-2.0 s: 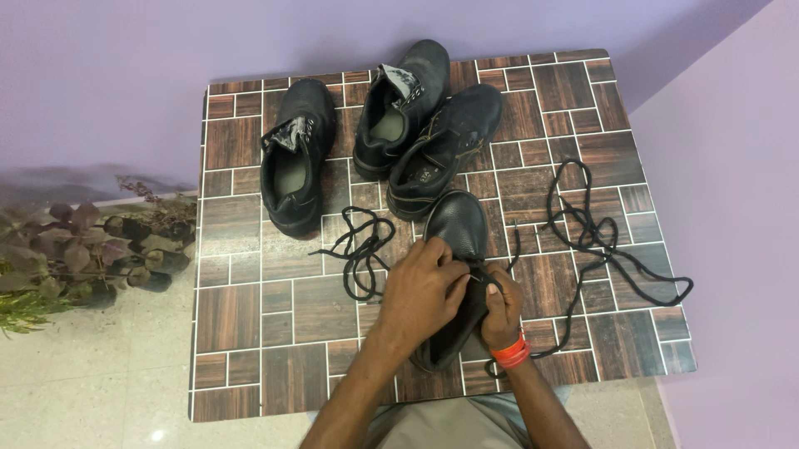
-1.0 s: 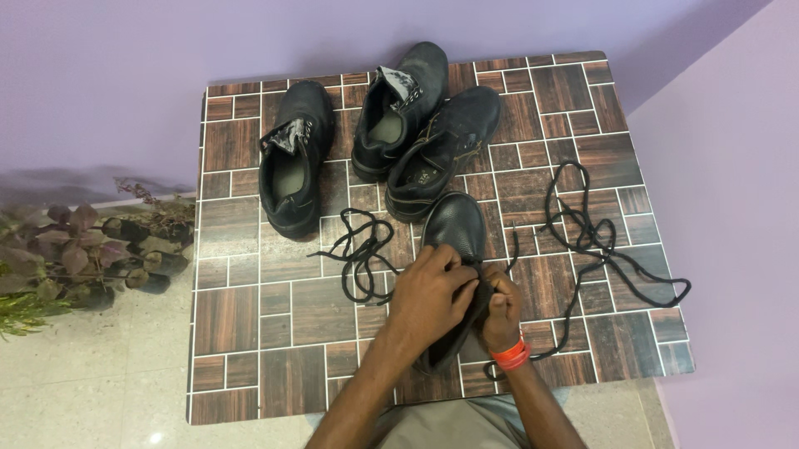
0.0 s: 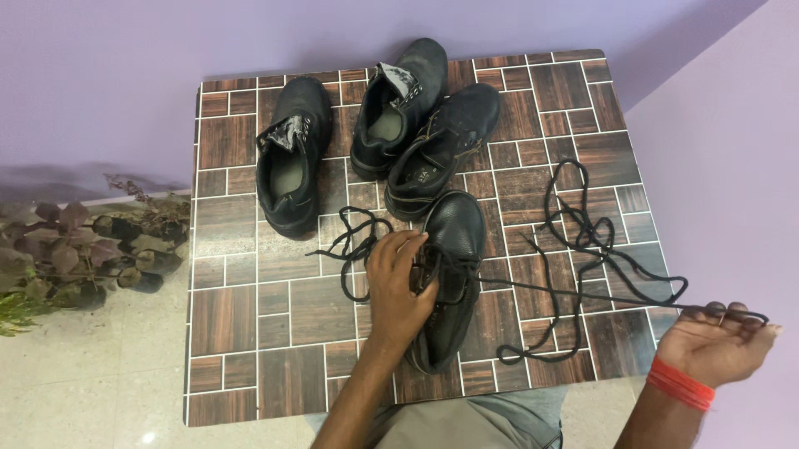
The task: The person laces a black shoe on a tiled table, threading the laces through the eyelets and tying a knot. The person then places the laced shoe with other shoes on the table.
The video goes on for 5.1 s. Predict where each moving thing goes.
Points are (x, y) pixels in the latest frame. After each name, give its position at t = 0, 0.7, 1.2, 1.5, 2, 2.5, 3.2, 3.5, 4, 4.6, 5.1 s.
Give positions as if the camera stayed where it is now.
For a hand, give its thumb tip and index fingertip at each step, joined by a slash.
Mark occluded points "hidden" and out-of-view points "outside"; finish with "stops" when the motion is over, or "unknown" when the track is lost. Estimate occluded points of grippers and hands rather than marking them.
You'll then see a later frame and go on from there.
black shoelace: (482, 278) (474, 276) (476, 275) (474, 271) (464, 270) (458, 270) (473, 278) (473, 277) (458, 267) (451, 274) (447, 272)
left hand: (433, 275)/(424, 236) (428, 273)/(418, 237) (431, 281)/(415, 252) (432, 289)/(411, 261) (422, 274)/(414, 259) (310, 261)/(300, 257) (451, 290)/(431, 267) (439, 286)/(428, 271) (427, 279)/(425, 265) stops
right hand: (778, 332)/(741, 326) (489, 283)/(488, 281) (534, 280)/(524, 275) (542, 268)/(539, 256) (567, 259)/(574, 251) (697, 264)/(711, 266) (772, 291)/(752, 305) (725, 282)/(761, 254) (506, 280)/(503, 271) (471, 297)/(470, 292) (465, 291)/(465, 285)

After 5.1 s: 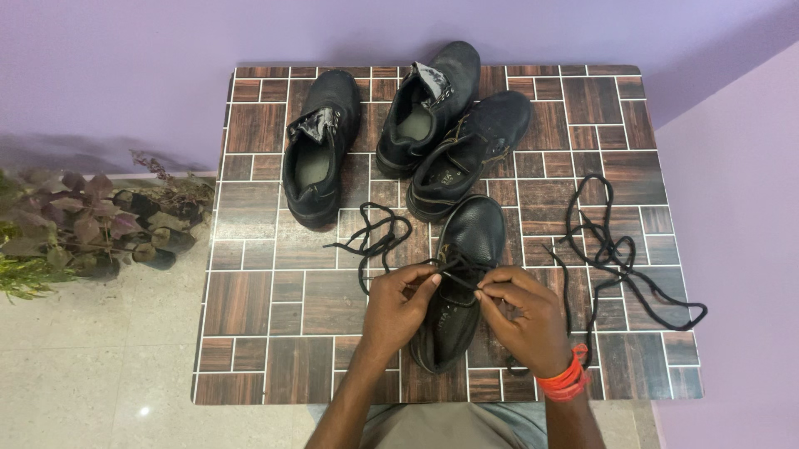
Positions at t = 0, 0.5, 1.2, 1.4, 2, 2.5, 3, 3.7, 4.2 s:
black shoelace: (463, 276) (457, 273) (426, 267) (422, 273) (453, 268) (426, 268) (442, 257) (444, 267) (476, 279)
left hand: (437, 277)/(440, 268) (446, 274)/(446, 272) (189, 263)/(203, 266) (205, 268)/(219, 279) (434, 268)/(433, 264) (386, 274)/(384, 281) (423, 261)/(436, 244) (433, 253)/(442, 238) (466, 289)/(470, 281)
right hand: (479, 296)/(480, 290) (464, 293)/(470, 286) (477, 295)/(484, 286) (487, 288)/(490, 285) (474, 285)/(479, 277) (461, 299)/(489, 259) (465, 307)/(486, 311) (472, 300)/(488, 307) (492, 297)/(491, 290)

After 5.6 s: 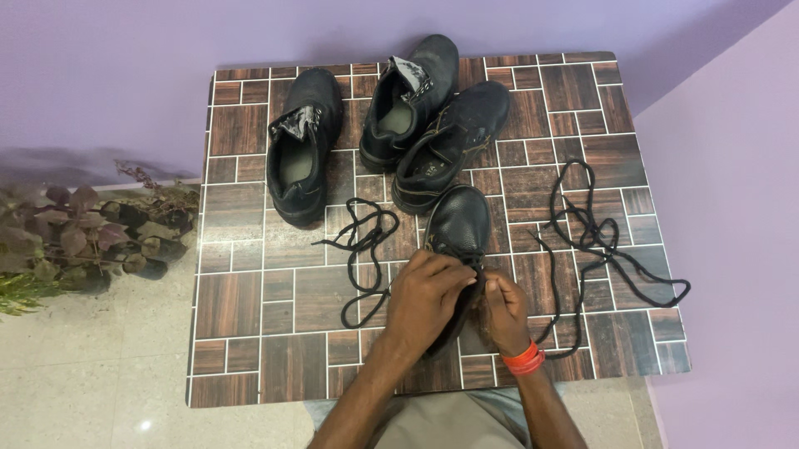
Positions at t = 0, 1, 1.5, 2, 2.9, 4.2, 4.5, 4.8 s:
left hand: (465, 281)/(470, 272) (467, 282)/(467, 275) (461, 277)/(466, 269) (462, 282)/(467, 262) (446, 275)/(445, 273) (448, 276)/(449, 271) stops
right hand: (490, 282)/(474, 277) (487, 285)/(472, 281) (480, 288)/(470, 286) (474, 290)/(469, 288) (460, 292)/(463, 287) (461, 290)/(458, 278) (465, 290)/(468, 277) (471, 284)/(471, 278)

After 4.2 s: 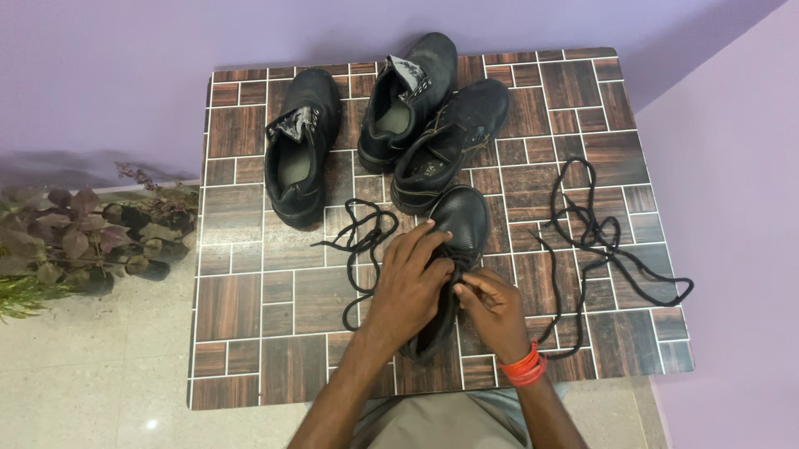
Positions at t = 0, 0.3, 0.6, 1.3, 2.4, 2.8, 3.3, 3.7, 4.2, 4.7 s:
black shoelace: (458, 267) (460, 268) (460, 268) (477, 271) (464, 271) (461, 268) (456, 259) (463, 264) (463, 265) (456, 265)
left hand: (446, 275)/(446, 270) (448, 275)/(448, 269) (449, 277)/(450, 270) (446, 280)/(452, 262) (421, 284)/(411, 260) (429, 292)/(417, 253) (448, 269)/(457, 260) (459, 275)/(466, 239) (457, 283)/(458, 268) (452, 282)/(445, 265)
right hand: (459, 289)/(456, 278) (463, 289)/(466, 276) (469, 283)/(470, 277) (557, 275)/(557, 279) (499, 283)/(507, 293) (492, 274)/(502, 285) (473, 268)/(481, 268) (464, 283)/(505, 228) (469, 276)/(481, 257) (450, 286)/(460, 272)

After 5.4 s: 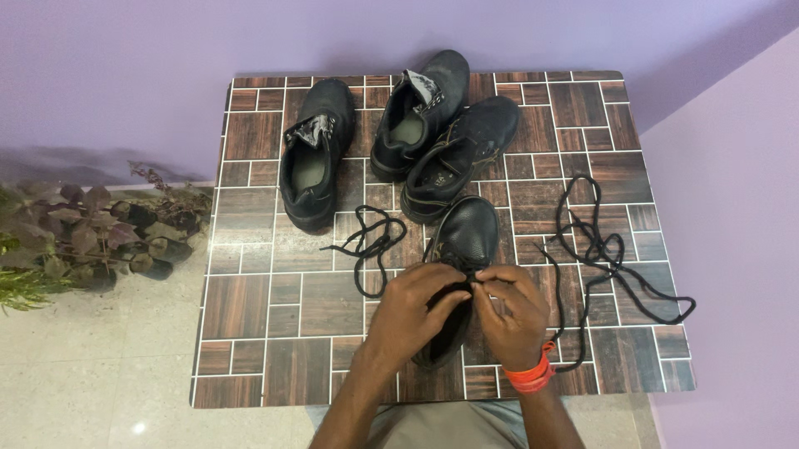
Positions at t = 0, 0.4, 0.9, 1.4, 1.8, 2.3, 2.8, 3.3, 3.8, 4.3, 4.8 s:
left hand: (465, 294)/(462, 279) (461, 286)/(462, 276) (436, 277)/(454, 261) (419, 266)/(427, 253) (433, 278)/(430, 262) (434, 279)/(427, 274) (447, 274)/(458, 273) (458, 279)/(467, 268) (463, 282)/(471, 272) (462, 283)/(458, 246) (465, 282)/(464, 253)
right hand: (475, 284)/(481, 283) (462, 296)/(479, 276) (529, 299)/(510, 283) (725, 326)/(661, 332) (579, 283)/(589, 261) (495, 297)/(500, 286) (515, 307)/(496, 320) (480, 269)/(472, 257) (474, 291)/(477, 259) (477, 276)/(485, 253) (480, 276)/(476, 275)

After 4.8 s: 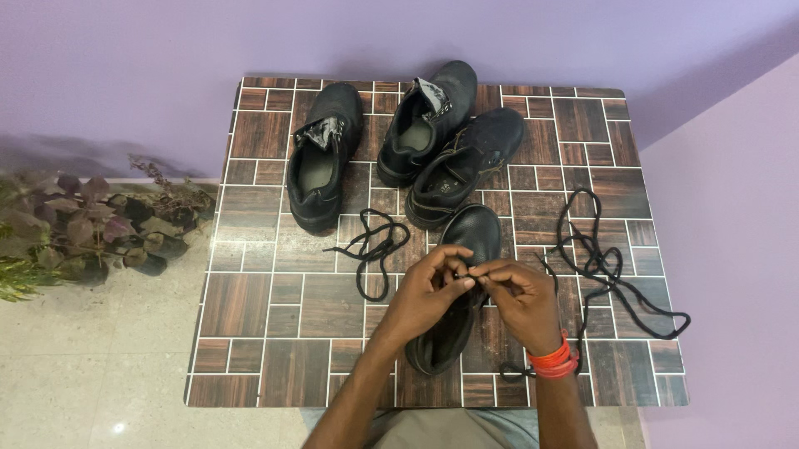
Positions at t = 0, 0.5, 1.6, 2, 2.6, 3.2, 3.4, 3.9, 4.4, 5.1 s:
black leather shoe with tan stitching: (456, 291) (456, 291) (456, 291) (456, 291) (456, 291) (456, 291) (456, 291) (454, 291) (469, 285) (577, 208)
black shoelace: (472, 277) (474, 277) (473, 274) (467, 279) (463, 280) (464, 280) (466, 282) (466, 282) (480, 270) (599, 192)
left hand: (471, 285)/(471, 257) (473, 290)/(472, 261) (467, 270)/(474, 259) (467, 265)/(467, 250) (455, 247)/(453, 236) (456, 246)/(453, 235) (444, 252)/(437, 237) (445, 318)/(424, 280) (456, 311)/(448, 278) (554, 243)/(541, 202)
right hand: (485, 280)/(481, 280) (484, 278)/(481, 275) (473, 285)/(488, 294) (475, 288)/(487, 300) (468, 316)/(480, 328) (469, 319)/(476, 324) (489, 322)/(509, 318) (456, 358)/(466, 343) (446, 379)/(483, 312) (548, 286)/(582, 288)

